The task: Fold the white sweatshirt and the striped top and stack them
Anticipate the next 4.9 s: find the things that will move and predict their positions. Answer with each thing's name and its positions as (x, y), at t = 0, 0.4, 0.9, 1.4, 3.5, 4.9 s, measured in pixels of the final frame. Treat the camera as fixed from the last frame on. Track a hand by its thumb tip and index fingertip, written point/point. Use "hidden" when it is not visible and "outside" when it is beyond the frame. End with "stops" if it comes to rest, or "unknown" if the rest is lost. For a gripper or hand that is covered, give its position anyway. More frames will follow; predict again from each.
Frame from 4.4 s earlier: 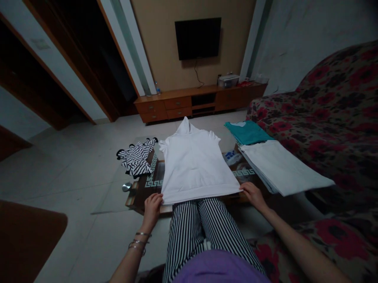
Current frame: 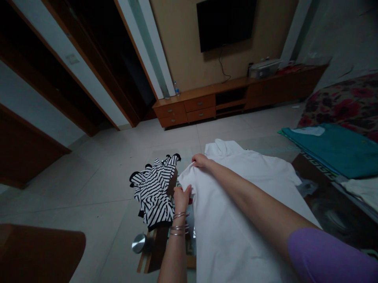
white hooded sweatshirt: (242, 208) (242, 212) (243, 209) (244, 208) (255, 196) (259, 211)
left hand: (189, 186)/(183, 188) (188, 196)/(192, 205) (188, 192)/(188, 192) (190, 198)/(196, 196) (269, 148)/(264, 147) (276, 165)/(273, 154)
right hand: (196, 165)/(193, 163) (195, 165)/(193, 164) (196, 165)/(194, 163) (208, 161)/(202, 163) (286, 171)/(291, 168) (311, 203)/(294, 197)

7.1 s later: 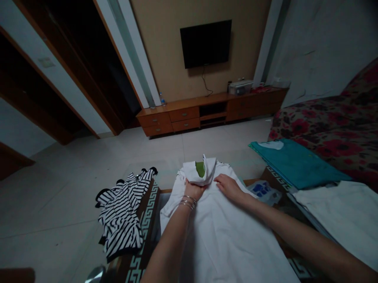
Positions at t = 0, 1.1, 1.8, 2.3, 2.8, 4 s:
white hooded sweatshirt: (216, 224) (215, 221) (213, 211) (214, 212) (215, 214) (229, 263)
left hand: (207, 185)/(204, 184) (191, 174)/(199, 169) unknown
right hand: (218, 185)/(214, 183) (211, 179)/(208, 178) (217, 161)/(216, 161) (221, 159)/(221, 156) (206, 179)/(204, 176) outside

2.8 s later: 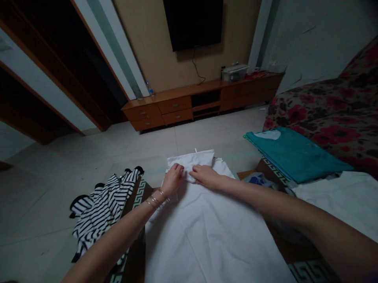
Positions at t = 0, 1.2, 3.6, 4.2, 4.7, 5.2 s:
white hooded sweatshirt: (207, 219) (222, 282) (226, 263) (231, 280) (230, 278) (232, 282)
left hand: (180, 174)/(185, 171) outside unknown
right hand: (197, 179)/(195, 176) outside (205, 207)/(202, 197) (208, 204)/(206, 198) (208, 201)/(205, 195) (209, 210)/(206, 198)

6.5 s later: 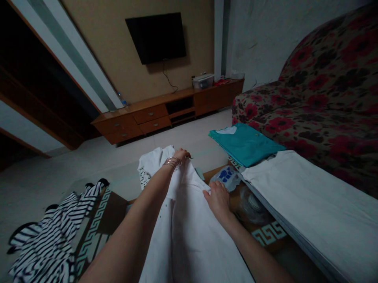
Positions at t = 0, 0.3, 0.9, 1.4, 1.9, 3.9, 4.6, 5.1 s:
white hooded sweatshirt: (186, 216) (186, 217) (169, 229) (166, 236) (163, 243) (176, 272) outside outside
left hand: (187, 159)/(189, 158) (184, 159)/(185, 158) (169, 162)/(168, 161) (166, 163)/(163, 165) unknown
right hand: (206, 191)/(210, 189) (206, 191)/(208, 189) (178, 206)/(176, 208) (172, 211)/(169, 211) (172, 233)/(169, 230) outside outside outside

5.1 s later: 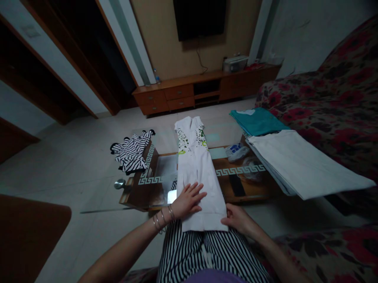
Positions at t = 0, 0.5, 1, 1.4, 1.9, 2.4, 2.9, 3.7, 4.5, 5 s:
white hooded sweatshirt: (195, 169) (194, 172) (194, 172) (194, 171) (194, 187) (190, 180) (193, 168) (196, 171) (195, 166) (192, 175)
left hand: (201, 210)/(207, 195) (202, 211)/(208, 197) (177, 207)/(188, 198) (182, 208)/(195, 205) (181, 248)/(196, 243) (172, 202)/(181, 197) (181, 160)/(184, 159) (198, 165)/(198, 157) (197, 164)/(196, 157) (184, 177)/(186, 174)
right hand: (223, 216)/(224, 215) (188, 147)/(187, 145) (202, 163)/(196, 160) (225, 204)/(212, 201) (225, 238)/(212, 238) (213, 192)/(205, 189) (205, 157)/(203, 157) (199, 147)/(201, 151) (182, 120)/(184, 123) (204, 199)/(206, 198)

